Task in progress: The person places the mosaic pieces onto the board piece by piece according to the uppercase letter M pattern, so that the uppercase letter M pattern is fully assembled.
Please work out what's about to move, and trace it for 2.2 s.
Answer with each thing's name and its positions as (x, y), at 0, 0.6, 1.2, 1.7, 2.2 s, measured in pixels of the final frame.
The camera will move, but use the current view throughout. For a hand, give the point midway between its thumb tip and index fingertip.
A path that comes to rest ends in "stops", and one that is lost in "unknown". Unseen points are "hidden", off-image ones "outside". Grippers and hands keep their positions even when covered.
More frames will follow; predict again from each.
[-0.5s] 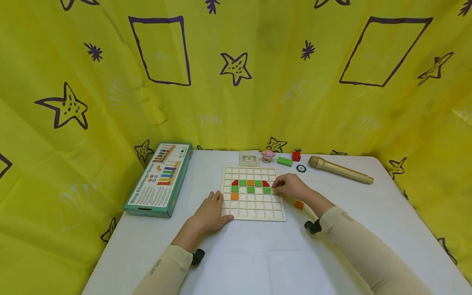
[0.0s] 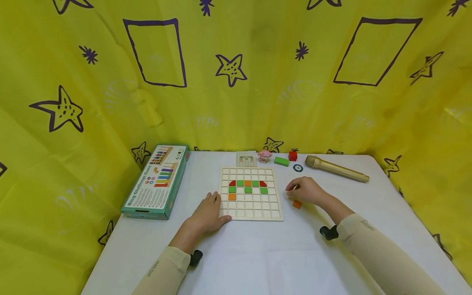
orange square mosaic tile: (297, 204) (297, 204) (296, 203) (292, 201) (278, 195)
right hand: (291, 193) (299, 203) (299, 205) (298, 201) (284, 194)

